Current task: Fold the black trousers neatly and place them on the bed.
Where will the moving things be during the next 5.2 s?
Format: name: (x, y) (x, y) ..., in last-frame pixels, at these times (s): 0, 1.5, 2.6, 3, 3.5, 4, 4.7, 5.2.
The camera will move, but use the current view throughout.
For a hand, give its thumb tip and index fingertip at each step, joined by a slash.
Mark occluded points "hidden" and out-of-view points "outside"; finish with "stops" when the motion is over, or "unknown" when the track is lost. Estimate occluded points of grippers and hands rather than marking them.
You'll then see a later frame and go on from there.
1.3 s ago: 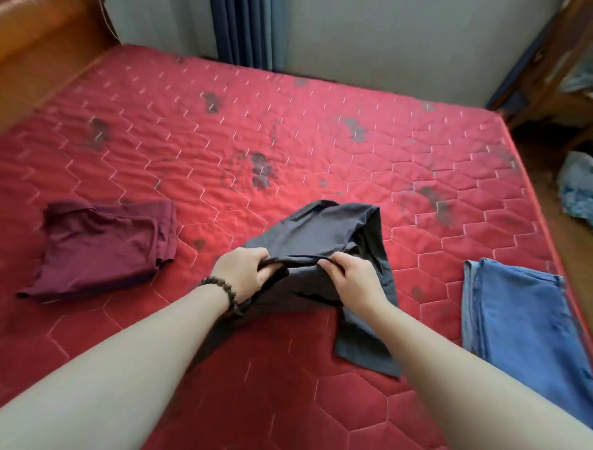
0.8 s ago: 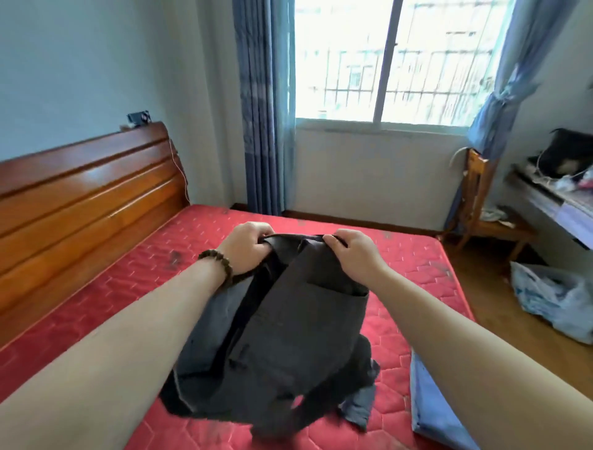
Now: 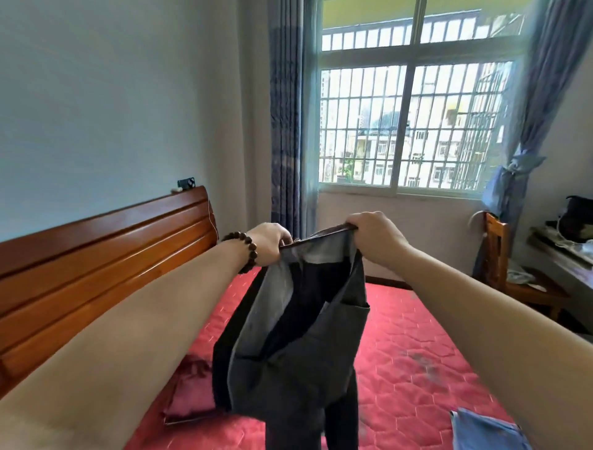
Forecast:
black trousers: (301, 362) (283, 324) (328, 316) (326, 315) (339, 291) (327, 281) (305, 280) (299, 310)
left hand: (281, 251)/(292, 248) (221, 218)/(223, 218) (307, 210)/(307, 216) (360, 243)/(343, 217) (328, 205)/(313, 168) (304, 193)/(304, 186) (262, 174)/(270, 172) (274, 193)/(282, 190)
right hand: (363, 231)/(350, 235) (396, 283)/(412, 282) (361, 217)/(356, 221) (354, 212)/(344, 220) (373, 204)/(377, 202) (366, 214)/(368, 202) (353, 246)/(351, 235) (328, 252)/(329, 248)

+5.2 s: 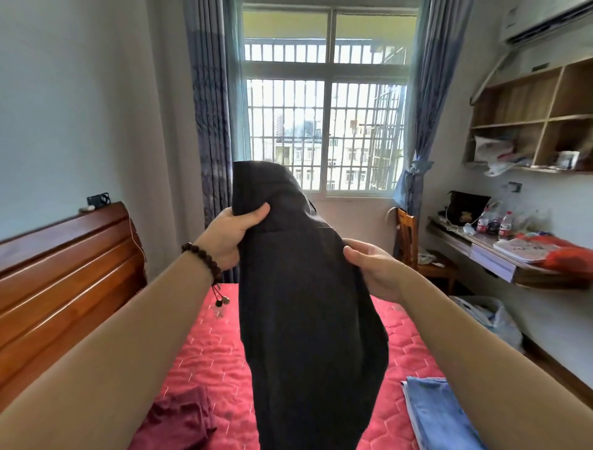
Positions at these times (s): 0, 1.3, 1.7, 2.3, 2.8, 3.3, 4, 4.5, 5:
black trousers: (310, 320) (310, 423) (297, 393) (294, 380) (297, 388) (289, 426) outside outside outside
left hand: (268, 209)/(275, 205) (245, 314)/(249, 302) (259, 292)/(261, 285) (271, 279)/(275, 278) (263, 313)/(264, 309) (261, 331)/(258, 332) (258, 368)/(254, 372) (270, 391)/(268, 385) (269, 432)/(268, 422)
right hand: (335, 260)/(323, 256) (336, 320)/(335, 303) (311, 295)/(314, 287) (312, 276)/(310, 275) (293, 303)/(293, 299) (286, 332)/(293, 326) (295, 363)/(296, 362) (277, 390)/(279, 381) (274, 430)/(278, 417)

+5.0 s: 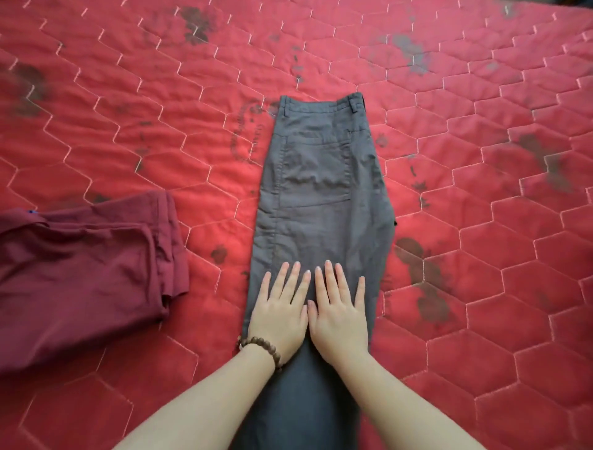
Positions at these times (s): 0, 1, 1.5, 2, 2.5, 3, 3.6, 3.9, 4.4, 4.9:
black trousers: (315, 274) (315, 274) (315, 274) (312, 278) (307, 300) (307, 294) (318, 258) (320, 264) (316, 261) (313, 258)
left hand: (303, 307)/(300, 278) outside outside outside outside outside (242, 390)/(249, 407) (260, 368)/(259, 353) (256, 338)/(254, 349) (251, 408)/(252, 415)
right hand: (313, 303)/(322, 274) outside outside outside outside outside (325, 409)/(331, 418) (317, 370)/(327, 363) (337, 333)/(342, 356) (337, 421)/(344, 439)

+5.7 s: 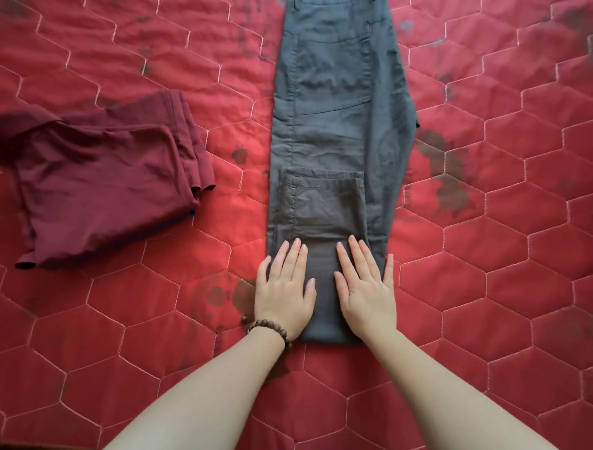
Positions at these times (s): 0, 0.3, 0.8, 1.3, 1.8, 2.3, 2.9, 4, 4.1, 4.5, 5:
black trousers: (334, 167) (334, 167) (334, 167) (334, 167) (336, 176) (336, 140) (337, 127) (336, 117) stops
left hand: (309, 279)/(300, 250) (314, 236)/(318, 212) (312, 219)/(313, 185) (250, 223)/(291, 208) (267, 216)/(298, 212) (277, 146)/(288, 166) (287, 118)/(284, 126) (272, 113)/(270, 116) (307, 128)/(304, 118) (328, 156)/(320, 128) (329, 89)/(325, 57)
right hand: (340, 273)/(342, 244) (334, 238)/(333, 211) (333, 227)/(345, 191) (411, 238)/(375, 210) (391, 236)/(343, 222) (365, 144)/(362, 162) (380, 124)/(386, 131) (388, 113)/(395, 115) (366, 119)/(374, 103) (348, 137)/(360, 110) (343, 89)/(349, 61)

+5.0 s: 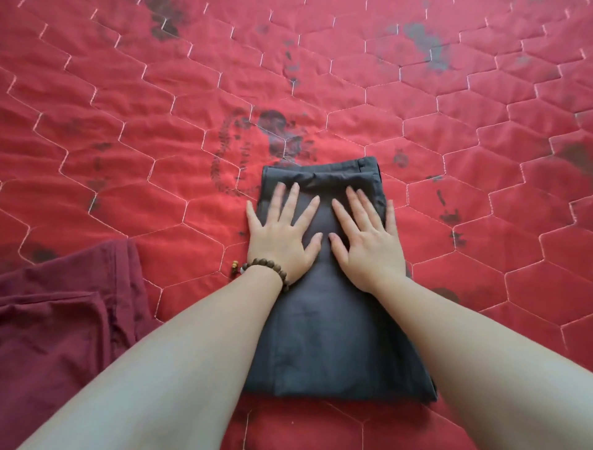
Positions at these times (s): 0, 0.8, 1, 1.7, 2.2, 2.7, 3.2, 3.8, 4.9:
black trousers: (329, 283) (332, 291) (345, 315) outside outside outside outside outside outside
stack of folded blue jeans: hidden outside outside outside outside outside outside outside (500, 330)
left hand: (317, 233)/(312, 194) (280, 341)/(270, 306) (302, 369)/(289, 324) outside outside/(543, 393) outside outside outside outside
right hand: (334, 233)/(340, 199) (378, 337)/(397, 306) (406, 372)/(416, 334) outside outside outside outside outside outside

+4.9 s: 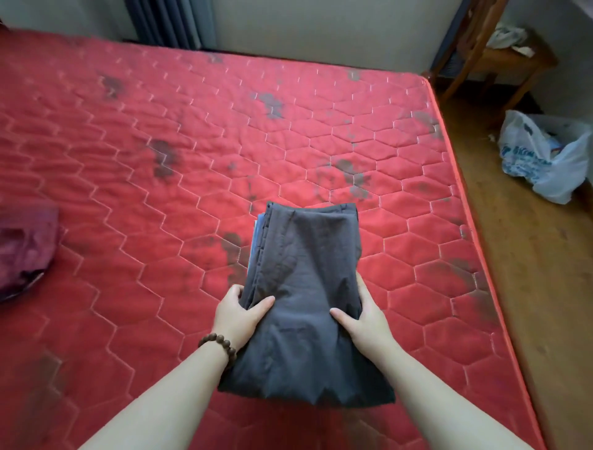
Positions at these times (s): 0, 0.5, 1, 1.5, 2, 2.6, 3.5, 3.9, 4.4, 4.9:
black trousers: (306, 304) (126, 280) (132, 299) (133, 295) (140, 286) stops
stack of folded blue jeans: (254, 251) (118, 231) (119, 248) (114, 248) (108, 247) stops
left hand: (273, 299)/(256, 301) (92, 284)/(83, 282) (87, 291)/(84, 291) (97, 243)/(96, 250) (144, 247)/(152, 230) (134, 233)/(145, 221) (118, 347)/(128, 312) (101, 338)/(106, 299) outside outside
right hand: (331, 309)/(353, 267) (152, 290)/(187, 247) (154, 299)/(187, 271) (182, 247)/(186, 250) (156, 252)/(169, 235) (157, 241)/(165, 227) (140, 343)/(159, 308) (133, 336)/(153, 303) outside/(14, 276) outside/(21, 218)

